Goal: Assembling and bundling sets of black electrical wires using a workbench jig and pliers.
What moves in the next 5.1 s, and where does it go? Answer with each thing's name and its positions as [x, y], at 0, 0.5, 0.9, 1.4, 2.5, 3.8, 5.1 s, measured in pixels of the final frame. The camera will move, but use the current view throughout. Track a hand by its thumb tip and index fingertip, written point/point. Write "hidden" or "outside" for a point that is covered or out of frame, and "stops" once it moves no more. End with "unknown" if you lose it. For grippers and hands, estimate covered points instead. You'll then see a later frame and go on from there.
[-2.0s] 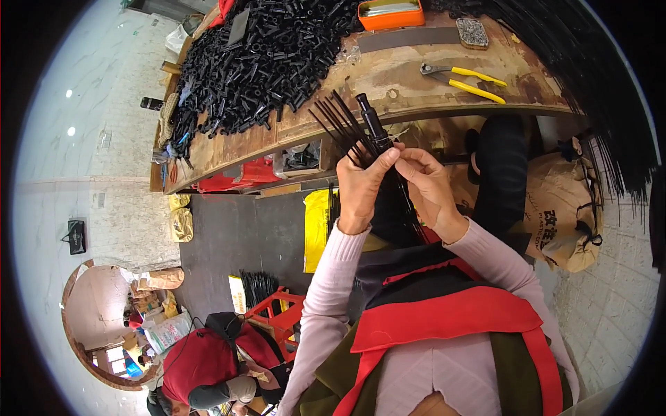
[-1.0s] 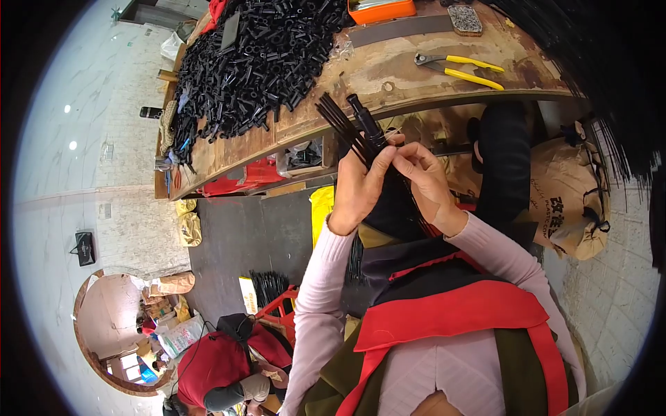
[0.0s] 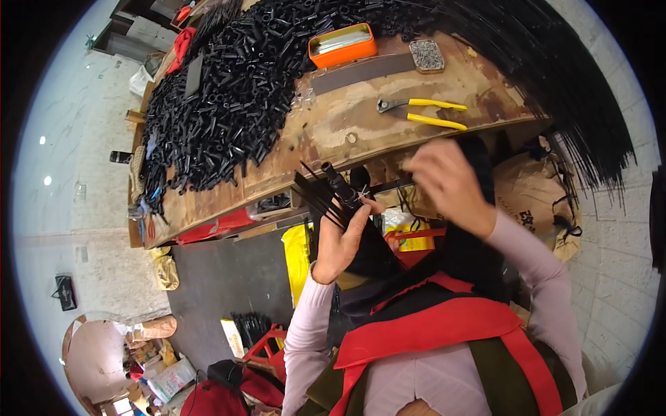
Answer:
yellow-handled pliers: [413, 109] [441, 120] [452, 231] [434, 206] [438, 246] [436, 253] [448, 207]
bundle of thin black rods with plastic sleeve: [354, 220] [371, 220] [377, 225] [377, 231] [373, 233] [375, 237] [378, 225]
left hand: [369, 206]/[376, 203] [386, 209]/[388, 189] [395, 216]/[401, 200] [393, 225]/[400, 194] [392, 236]/[409, 209] [392, 234]/[398, 234] [394, 218]/[396, 229]
right hand: [418, 177]/[412, 163] [437, 124]/[435, 129] [448, 237]/[431, 216] [446, 207]/[419, 184] [445, 267]/[446, 245] [441, 244]/[445, 269] [470, 208]/[436, 183]

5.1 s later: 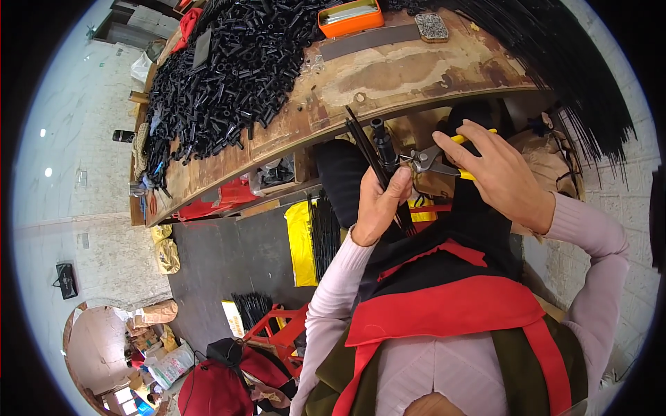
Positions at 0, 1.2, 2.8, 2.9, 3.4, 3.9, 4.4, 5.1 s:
yellow-handled pliers: [456, 157] [459, 145] [461, 187] [465, 195] [457, 198] [458, 207] [465, 230] [434, 30]
bundle of thin black rods with plastic sleeve: [387, 177] [396, 168] [391, 178] [393, 180] [388, 190] [387, 196] [393, 239] [383, 140]
left hand: [404, 168]/[404, 183] [410, 156]/[411, 163] [419, 181]/[424, 156] [422, 186]/[426, 159] [411, 200]/[413, 182] [417, 208]/[411, 194] [426, 256]/[407, 232] [402, 131]/[402, 130]
right hand: [477, 162]/[443, 134] [473, 156]/[453, 122] [479, 210]/[465, 192] [479, 230]/[467, 215] [447, 214]/[452, 217] [453, 214]/[460, 233] [462, 242]/[485, 260] [445, 33]/[439, 27]

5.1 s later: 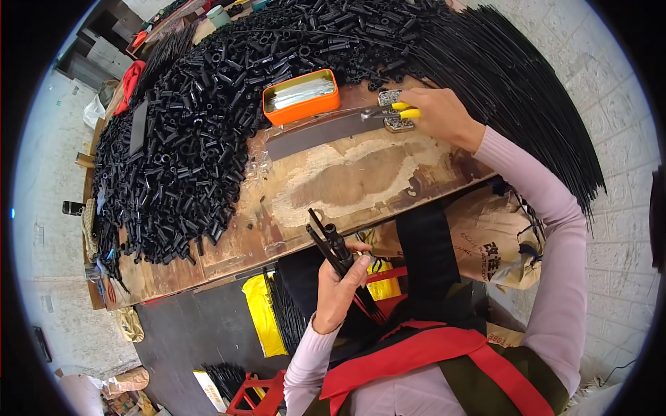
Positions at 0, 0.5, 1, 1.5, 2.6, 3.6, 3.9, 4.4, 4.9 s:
yellow-handled pliers: [400, 110] [430, 111] [424, 262] [434, 319] [420, 342] [433, 340] [431, 342] [428, 341] [426, 339]
bundle of thin black rods with plastic sleeve: [347, 266] [347, 304] [352, 322] [367, 340] [360, 336] [362, 338] [364, 336] [358, 336] [358, 332]
left hand: [367, 257]/[366, 249] [368, 295]/[368, 284] [375, 321]/[373, 297] [357, 360]/[387, 294] [362, 357]/[382, 292] [346, 352]/[388, 313] [348, 348]/[387, 311] [343, 349]/[384, 311] [349, 343]/[383, 308]
right hand: [411, 113]/[405, 105] [409, 121]/[405, 127] [405, 274]/[396, 273] [399, 322]/[400, 318] [393, 331]/[393, 329] [432, 344]/[412, 324] [425, 346]/[425, 337] [424, 349]/[410, 326] [418, 344]/[416, 334]

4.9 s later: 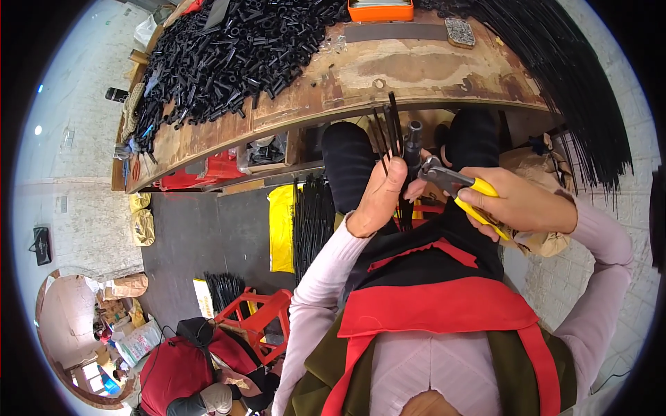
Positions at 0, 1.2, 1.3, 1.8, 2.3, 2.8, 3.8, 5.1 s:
yellow-handled pliers: [468, 192] [457, 71] stops
bundle of thin black rods with plastic sleeve: [402, 168] [272, 140] [281, 145] [517, 157] [435, 176] [416, 181] [425, 179] [414, 149]
left hand: [396, 159]/[428, 162] [190, 131]/[228, 101] [163, 157]/[194, 122] [363, 137]/[396, 134] [419, 156]/[425, 139] [415, 166]/[410, 156] [420, 157]/[415, 147] [423, 133]/[417, 128]
right hand: [460, 197]/[455, 201] [443, 106]/[438, 78] [432, 199]/[431, 189] [597, 182]/[611, 162] [435, 170]/[440, 143] [417, 180]/[427, 161] [431, 177]/[441, 155] [424, 29]/[421, 23]

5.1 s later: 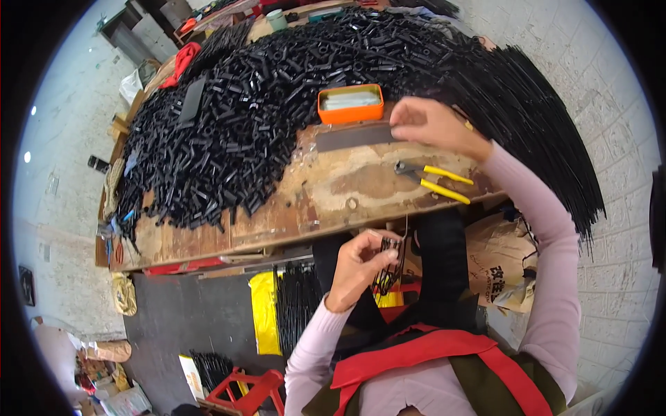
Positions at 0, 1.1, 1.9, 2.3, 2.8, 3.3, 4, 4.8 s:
bundle of thin black rods with plastic sleeve: [388, 270] [407, 310] [405, 319] [414, 317] [419, 305] [381, 292] [370, 293] [360, 294]
small black plastic cap: hidden [427, 272] [422, 283] [437, 283] [423, 260] [359, 262] [336, 259] [332, 245]
left hand: [396, 255]/[391, 249] [419, 289]/[423, 273] [420, 297]/[419, 285] [420, 293]/[426, 282] [415, 277]/[409, 264] [374, 281]/[353, 248] [353, 277]/[342, 247] [336, 259]/[345, 233]
right hand: [396, 136]/[394, 129] [434, 268]/[430, 261] [431, 297]/[434, 284] [442, 295]/[452, 284] [431, 277]/[438, 262] [382, 287]/[377, 281] [362, 287]/[361, 281] [360, 288]/[361, 284]

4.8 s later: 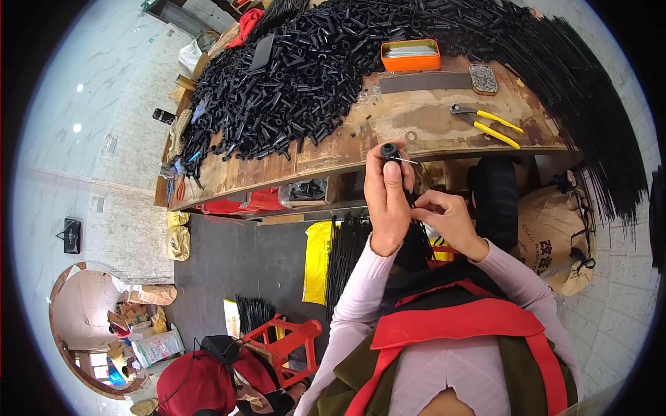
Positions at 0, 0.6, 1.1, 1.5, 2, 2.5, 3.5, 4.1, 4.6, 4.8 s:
yellow-handled pliers: [480, 120] [480, 120] [492, 119] [479, 203] [471, 216] [488, 213] [478, 222] [467, 216] [487, 264] [491, 224]
bundle of thin black rods with plastic sleeve: [412, 213] [391, 176] [403, 224] [409, 250] [412, 257] [402, 252] [415, 252] [414, 256] [426, 258] [436, 240]
small black plastic cap: [389, 152] [364, 131] [386, 181] [395, 207] [401, 215] [386, 206] [411, 212] [412, 216] [433, 242] [440, 218]
left hand: [392, 162]/[401, 146] [372, 135]/[378, 124] [402, 191]/[402, 181] [424, 216]/[423, 201] [427, 224]/[427, 194] [410, 212]/[415, 187] [435, 220]/[437, 192] [435, 228]/[435, 189] [455, 260]/[459, 218] [462, 236]/[464, 206]
right hand: [413, 214]/[415, 212] [467, 153]/[473, 147] [497, 124]/[487, 126] [477, 212]/[465, 185] [479, 216]/[458, 189] [496, 216]/[478, 185] [484, 229]/[470, 199] [472, 215]/[453, 187] [483, 288]/[472, 259] [499, 247]/[494, 214]

